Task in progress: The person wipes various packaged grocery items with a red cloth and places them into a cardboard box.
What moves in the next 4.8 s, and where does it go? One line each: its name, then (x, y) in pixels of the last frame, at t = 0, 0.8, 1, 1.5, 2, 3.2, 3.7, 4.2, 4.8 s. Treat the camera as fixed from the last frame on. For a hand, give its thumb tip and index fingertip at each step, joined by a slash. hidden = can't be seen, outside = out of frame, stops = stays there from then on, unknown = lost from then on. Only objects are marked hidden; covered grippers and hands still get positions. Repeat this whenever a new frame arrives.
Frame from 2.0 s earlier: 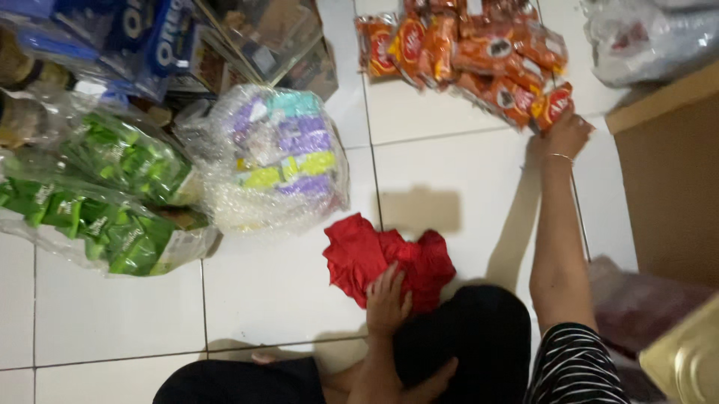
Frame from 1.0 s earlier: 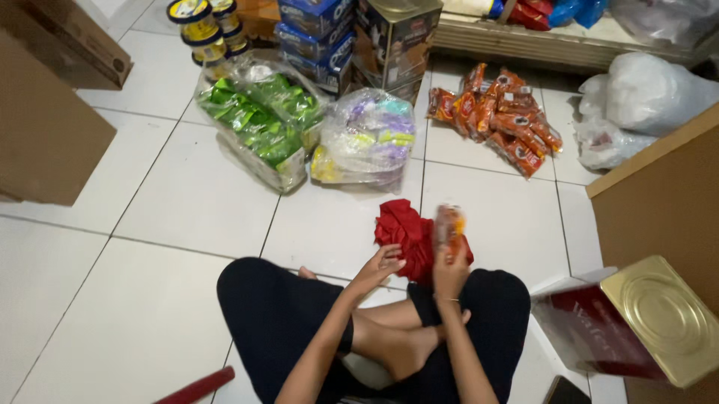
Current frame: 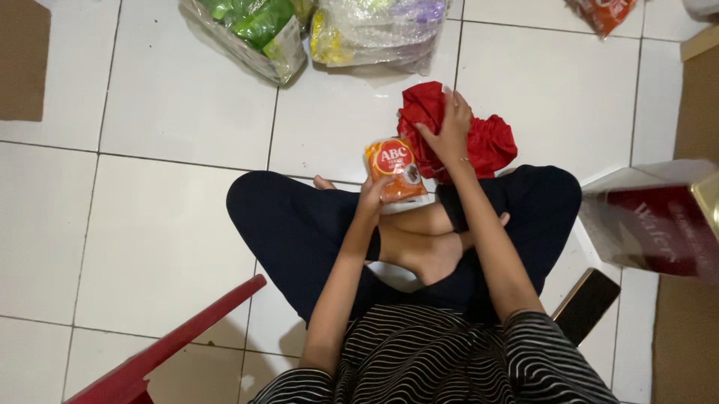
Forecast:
red cloth: (463, 137) (442, 169) (449, 160) (441, 168) (443, 160) (461, 154) (475, 186) (509, 155) (469, 136)
orange ABC packet: (394, 169) (398, 169) (393, 174) (398, 175) (394, 170) (414, 163) (442, 126) (484, 115) (417, 143)
left hand: (403, 170)/(392, 163) (385, 153)/(389, 154) (397, 159)/(389, 154) (383, 153)/(388, 159) (370, 154)/(375, 162) (416, 155)/(393, 139) (446, 125)/(424, 109) (443, 98)/(509, 119) (397, 103)/(441, 103)
right hand: (410, 123)/(445, 78) (404, 200)/(385, 187) (415, 177)/(398, 154) (407, 206)/(391, 196) (403, 199)/(388, 188) (463, 143)/(455, 121) (499, 171)/(488, 152) (551, 159)/(558, 136) (488, 138)/(482, 102)

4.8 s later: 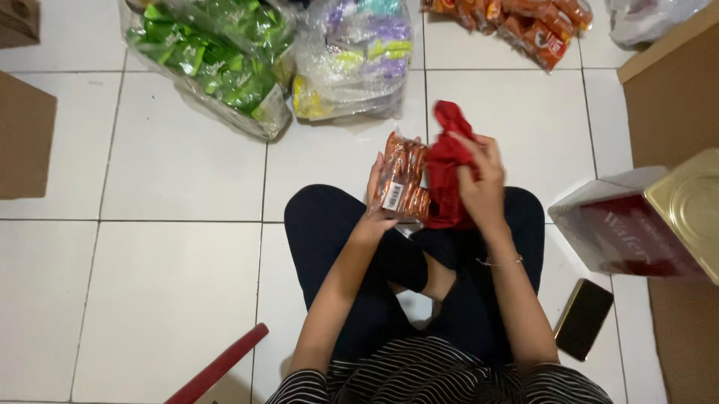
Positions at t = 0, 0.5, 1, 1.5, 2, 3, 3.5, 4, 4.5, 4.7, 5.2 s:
red cloth: (449, 168) (403, 191) (401, 205) (400, 198) (418, 187) (462, 221) (462, 221) (462, 221) (462, 221) (462, 221) (456, 213)
left hand: (381, 146)/(420, 142) (379, 144)/(415, 138) (382, 147)/(415, 127) (381, 147)/(420, 151) (379, 157)/(388, 134) (365, 161)/(403, 143) (363, 159)/(400, 142) (363, 156)/(399, 138) (360, 156)/(396, 138) (360, 159)/(395, 141) (359, 156)/(397, 135)
right hand: (466, 169)/(455, 140) (414, 210)/(394, 197) (400, 223)/(382, 216) (401, 222)/(380, 211) (425, 211)/(409, 188) (569, 312)/(634, 334) (564, 315)/(615, 313) (566, 317)/(624, 317) (565, 314)/(619, 316) (561, 296)/(628, 309) (426, 258)/(422, 219)

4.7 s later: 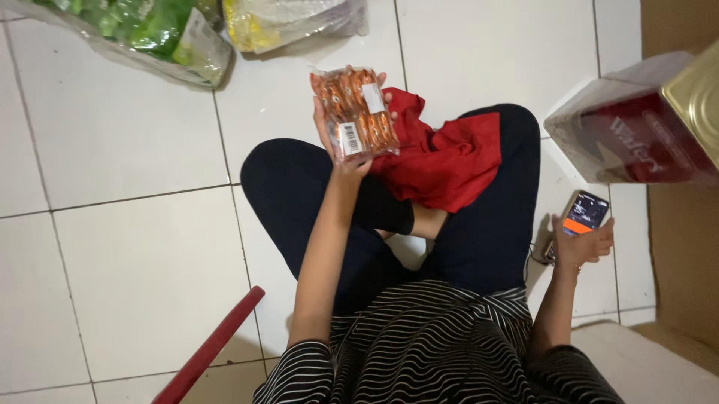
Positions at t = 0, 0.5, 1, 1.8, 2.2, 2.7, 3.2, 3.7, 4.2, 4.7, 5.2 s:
red cloth: (443, 155) (438, 145) (431, 122) (414, 129) (408, 147) (407, 145) (481, 116) (457, 147) (440, 134) (443, 131) (467, 123)
orange ABC packet: (355, 113) (357, 112) (365, 114) (363, 108) (361, 111) (360, 111) (342, 99) (382, 124) (387, 134) (391, 128) (398, 130)
left hand: (314, 99)/(353, 68) (313, 94)/(356, 59) (333, 100)/(369, 63) (332, 86)/(372, 57) (326, 90)/(374, 74) (326, 85)/(372, 70) (328, 92)/(362, 79) (383, 108)/(384, 96) (398, 121)/(397, 102) (399, 121)/(393, 101) (414, 134)/(384, 98)
right hand: (555, 215)/(624, 219) (411, 198)/(401, 157) (436, 158)/(419, 142) (378, 141)/(373, 129) (393, 181)/(382, 159) (386, 175)/(377, 149) (514, 120)/(529, 90) (471, 128)/(480, 118) (438, 108)/(443, 93) (428, 153)/(425, 149) (482, 97)/(494, 85)

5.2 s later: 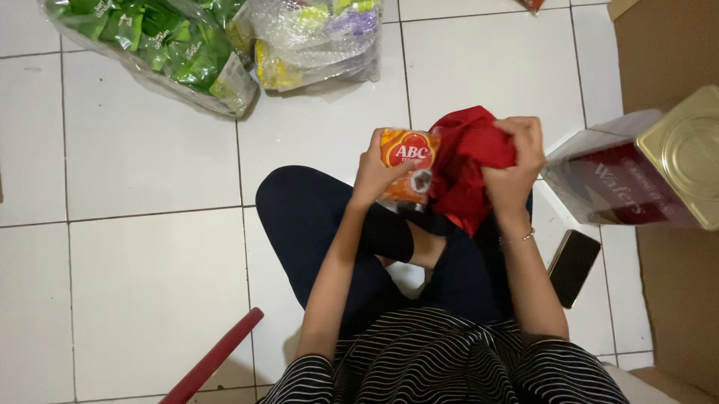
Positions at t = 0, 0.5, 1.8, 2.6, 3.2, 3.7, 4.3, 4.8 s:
red cloth: (470, 163) (455, 166) (433, 168) (436, 165) (400, 203) (414, 200) (392, 177) (395, 182)
orange ABC packet: (407, 166) (400, 154) (380, 134) (381, 142) (352, 138) (402, 141) outside hidden
left hand: (420, 170)/(395, 137) (412, 164)/(387, 133) (371, 130)/(377, 128) (353, 125)/(366, 125) (347, 127)/(343, 126) (395, 134)/(381, 122) (416, 201)/(408, 182) (435, 194)/(412, 171)
right hand: (482, 141)/(493, 132) (441, 158)/(441, 144) (411, 179)/(401, 150) (451, 127)/(446, 120) (382, 186)/(382, 182) (450, 171)/(459, 133) outside outside

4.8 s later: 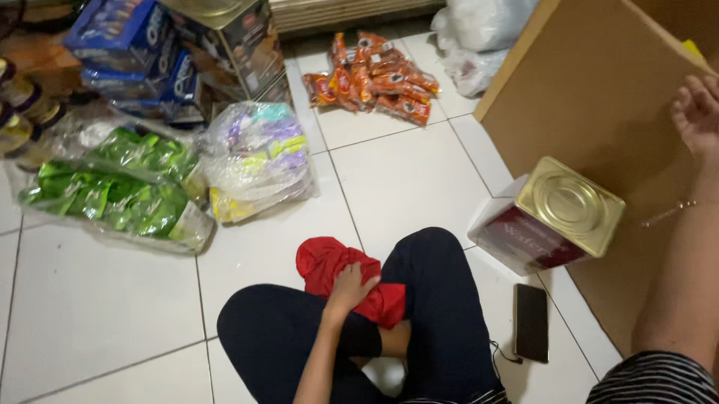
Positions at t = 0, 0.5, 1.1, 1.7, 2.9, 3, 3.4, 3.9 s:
red cloth: (346, 278) (335, 273) (333, 279) (334, 275) (343, 288) (344, 280) (370, 259) (347, 264)
orange ABC packet: (406, 107) (406, 107) (407, 101) (408, 126) (308, 240) (307, 238) (300, 234) (313, 231)
left hand: (384, 280)/(361, 264) (392, 256)/(372, 251) (396, 270)/(381, 257) (398, 261)/(379, 248) (312, 240)/(299, 232) (312, 240)/(299, 231) (302, 241)/(291, 232) (290, 239)/(302, 219)
right hand: (707, 64)/(703, 53) (518, 105)/(514, 103) (424, 101)/(411, 116) (419, 127)/(413, 139) (343, 313)/(346, 269) (345, 317)/(350, 294) (408, 232)/(407, 221) (310, 253)/(306, 247)

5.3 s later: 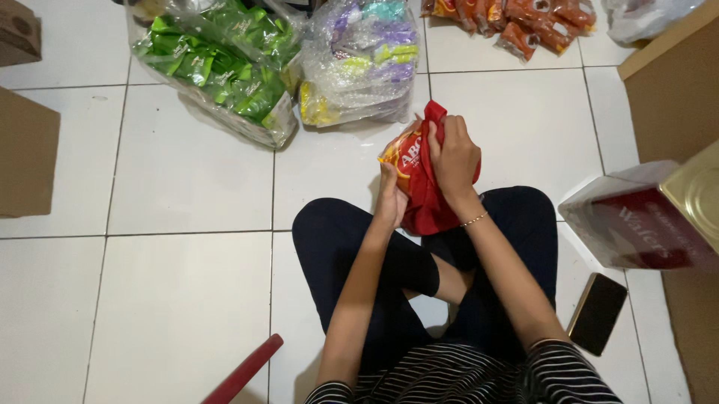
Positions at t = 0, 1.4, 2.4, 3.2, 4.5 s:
red cloth: (436, 180) (436, 198) (468, 197) (430, 222) (440, 203)
orange ABC packet: (409, 155) (412, 155) (421, 191) (397, 166) (404, 189)
left hand: (390, 159)/(391, 145) (384, 152)/(387, 142) (420, 172)/(423, 169) (377, 161)/(414, 159) (390, 166)/(421, 166)
right hand: (433, 129)/(442, 134) (429, 169)/(442, 169) (468, 193)/(479, 194) (410, 270)/(399, 263) (391, 213)/(394, 204)

